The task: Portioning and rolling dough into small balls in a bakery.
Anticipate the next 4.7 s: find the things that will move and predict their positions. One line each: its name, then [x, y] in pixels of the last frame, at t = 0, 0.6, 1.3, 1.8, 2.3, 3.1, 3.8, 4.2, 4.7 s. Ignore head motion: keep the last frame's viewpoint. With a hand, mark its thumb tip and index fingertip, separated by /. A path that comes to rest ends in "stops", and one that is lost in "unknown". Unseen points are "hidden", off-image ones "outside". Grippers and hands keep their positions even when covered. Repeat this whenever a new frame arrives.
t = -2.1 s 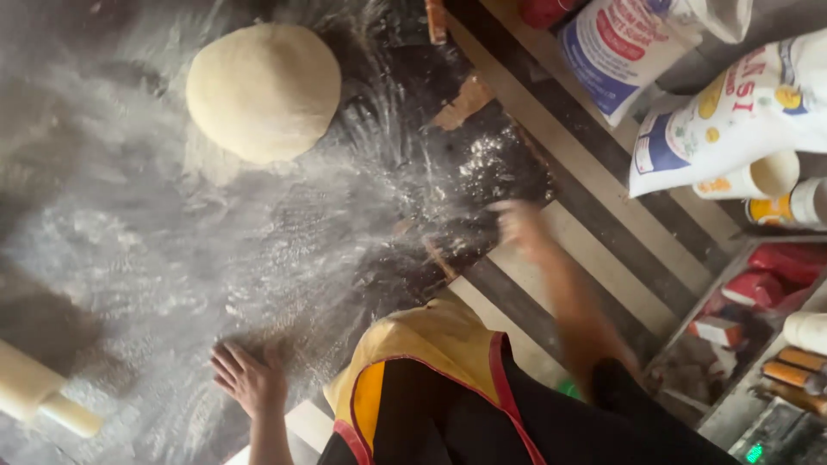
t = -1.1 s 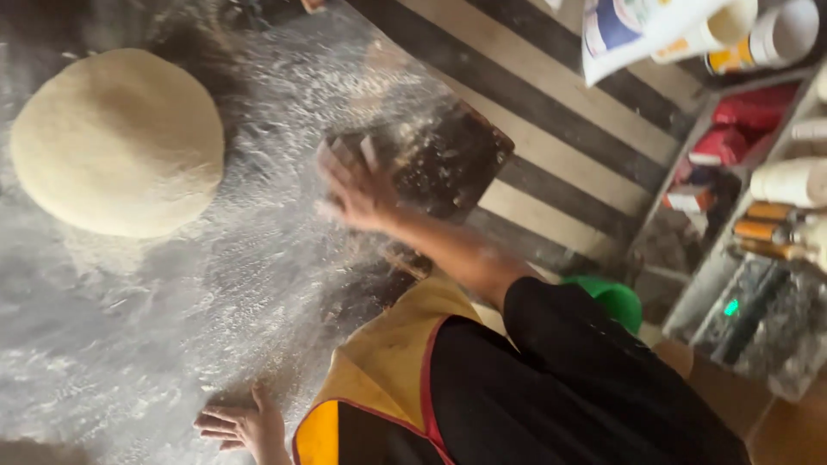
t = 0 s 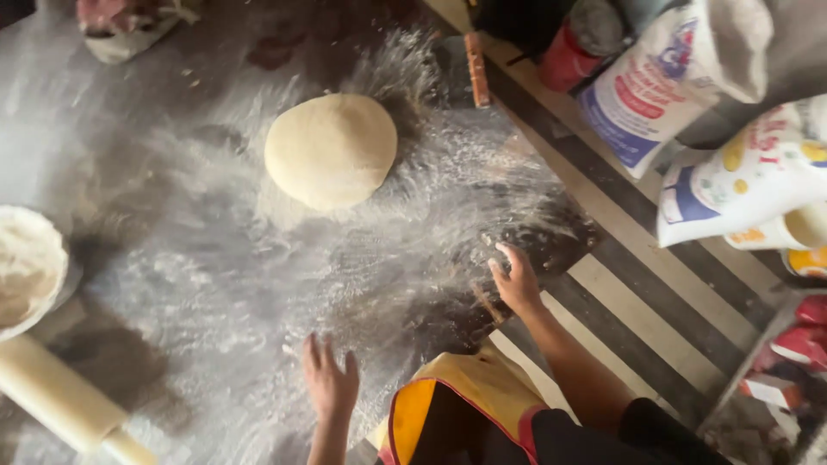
wooden-handled dough scraper: [463, 71] [463, 71] [478, 76] [505, 140] [396, 104] [317, 32] [365, 36] [425, 46] [452, 130]
left hand: [346, 350]/[322, 331] [398, 266]/[389, 253] [406, 254]/[396, 243] [492, 173]/[474, 118] [404, 96]/[386, 101] [339, 12]/[319, 8] [385, 8]/[367, 6] [450, 18]/[437, 4] [479, 106]/[466, 81]
right hand: [488, 263]/[497, 245] [494, 113]/[512, 109] [477, 104]/[486, 100] [530, 135]/[519, 122] [561, 163]/[552, 166] [552, 158]/[554, 151] [548, 158]/[553, 154] [543, 158]/[549, 154] [558, 160]/[559, 155]

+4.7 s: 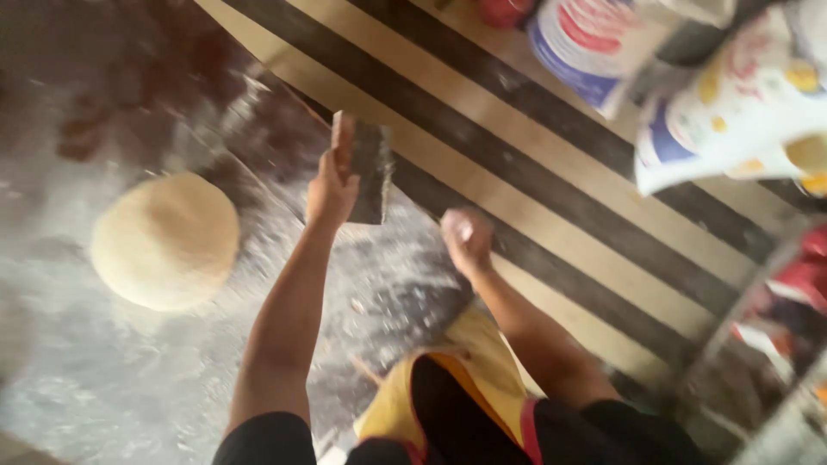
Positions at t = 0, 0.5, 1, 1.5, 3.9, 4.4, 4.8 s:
wooden-handled dough scraper: [363, 169] [357, 278] [443, 309] [453, 291] [60, 148] stops
left hand: [356, 174]/[336, 147] [362, 289]/[343, 263] [436, 310]/[422, 282] [440, 295]/[419, 266] unknown
right hand: [446, 227]/[448, 220] [632, 459]/[628, 455] [583, 342]/[579, 333] [587, 375]/[589, 367] [533, 375]/[541, 376] [505, 333]/[512, 322] [529, 331]/[534, 333]

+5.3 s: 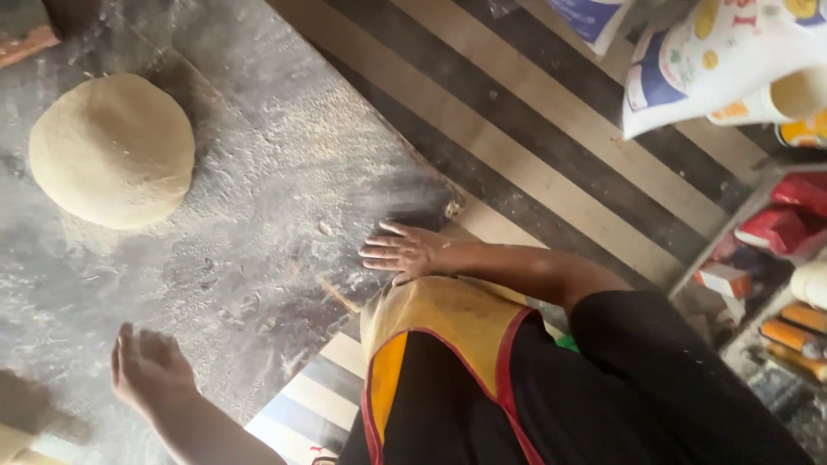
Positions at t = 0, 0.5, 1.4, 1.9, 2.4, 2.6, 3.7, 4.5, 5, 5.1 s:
large dough mound: [111, 151] [111, 151] [111, 151] [111, 151] [188, 132] [181, 138] [186, 284] stops
left hand: [129, 326]/[132, 323] [295, 280]/[276, 294] [399, 192]/[399, 174] [252, 298]/[250, 290] [212, 200]/[208, 190] [200, 184]/[185, 175] [182, 404]/[147, 429] [286, 371]/[255, 382] [263, 388]/[241, 380] [241, 427]/[219, 423]
right hand: [390, 271]/[371, 251] [494, 119]/[506, 95] [399, 152]/[391, 131] [300, 114]/[293, 75] [193, 61]/[199, 27] [190, 80]/[206, 59] [383, 251]/[376, 246] [492, 194]/[482, 183] [282, 308]/[270, 290] [254, 309]/[250, 284]

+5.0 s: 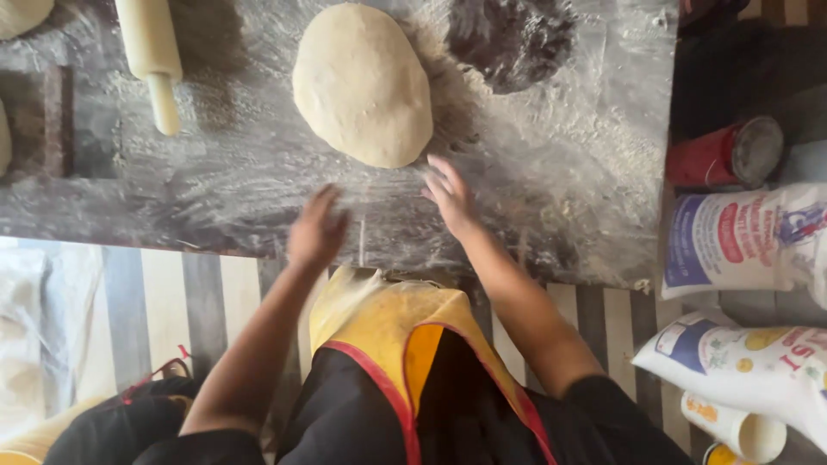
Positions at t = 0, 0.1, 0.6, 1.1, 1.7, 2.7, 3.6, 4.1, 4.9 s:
large dough mound: [362, 85] [362, 85] [357, 86] [357, 86] [358, 68] [347, 80] [347, 80] [347, 80] hidden
small dough ball: hidden hidden hidden hidden [437, 262] hidden hidden [445, 263] [647, 455]
left hand: [351, 217]/[343, 192] [295, 226]/[285, 203] [317, 193]/[318, 177] [392, 167]/[401, 166] [403, 161]/[410, 150] [429, 177]/[390, 131] [446, 185]/[408, 143] [467, 269]/[477, 250] outside/[677, 463]
right hand: [429, 180]/[434, 160] [400, 160]/[413, 142] [387, 181]/[387, 171] [377, 199]/[377, 188] [419, 267]/[415, 251] [466, 174]/[404, 97] [487, 179]/[420, 101] [556, 211]/[505, 123] outside/[690, 396]

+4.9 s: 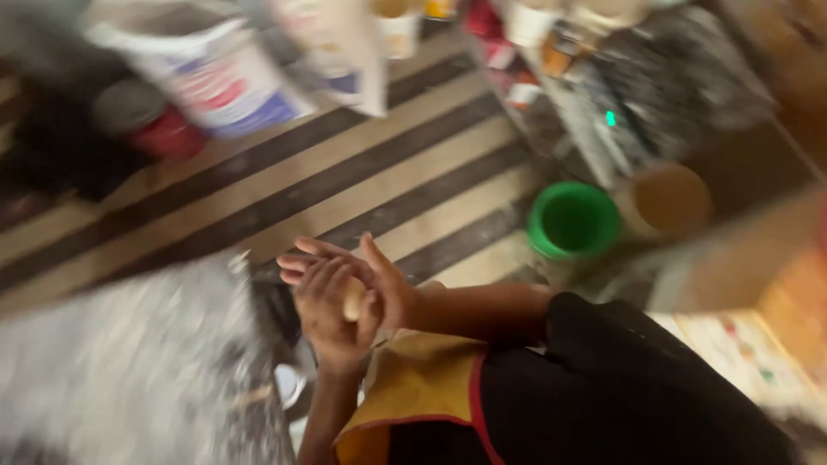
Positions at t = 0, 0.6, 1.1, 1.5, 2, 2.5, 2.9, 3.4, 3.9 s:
small dough ball: [351, 298] [624, 226] [645, 223] [614, 275] [629, 262] [733, 153] [755, 150] [787, 145] outside
left hand: [372, 293]/[349, 274] [636, 243]/[636, 198] [642, 211]/[647, 215] [621, 253]/[614, 255] [633, 246]/[626, 242] [743, 144]/[745, 146] [796, 149]/[789, 157] [796, 152]/[803, 149] [824, 149]/outside
right hand: [371, 232]/[301, 242] [659, 184]/[597, 180] [707, 185]/[698, 181] [772, 161]/[766, 162] [792, 168]/[801, 176] [803, 151]/[808, 149] [796, 153]/[815, 153] [800, 160]/[787, 156] [659, 239]/[663, 238]

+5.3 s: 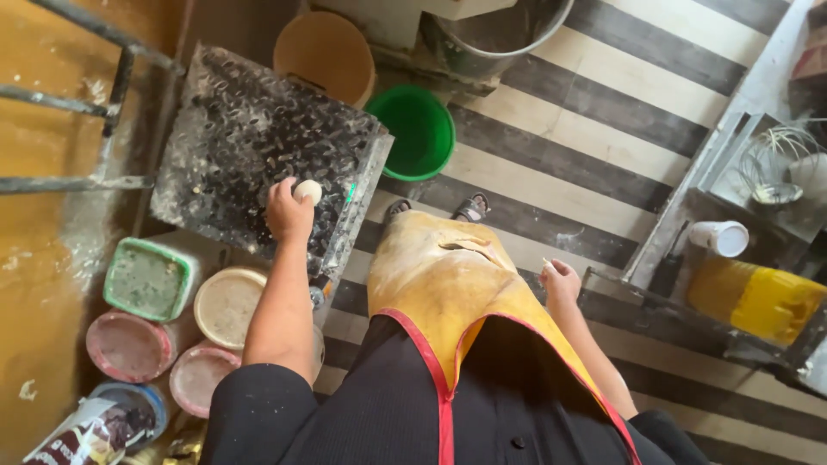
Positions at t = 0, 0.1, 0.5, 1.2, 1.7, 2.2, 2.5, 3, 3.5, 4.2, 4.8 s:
small dough ball: [308, 194] [307, 200] [371, 220] outside outside hidden outside hidden outside outside outside
tiny dough scrap: [548, 266] [553, 274] [631, 259] outside hidden hidden outside outside outside outside outside
left hand: [309, 195]/[295, 179] [317, 199]/[295, 178] [381, 201]/[373, 194] outside outside unknown
right hand: [547, 263]/[552, 259] [553, 270]/[559, 265] [628, 257]/[629, 243] outside unknown

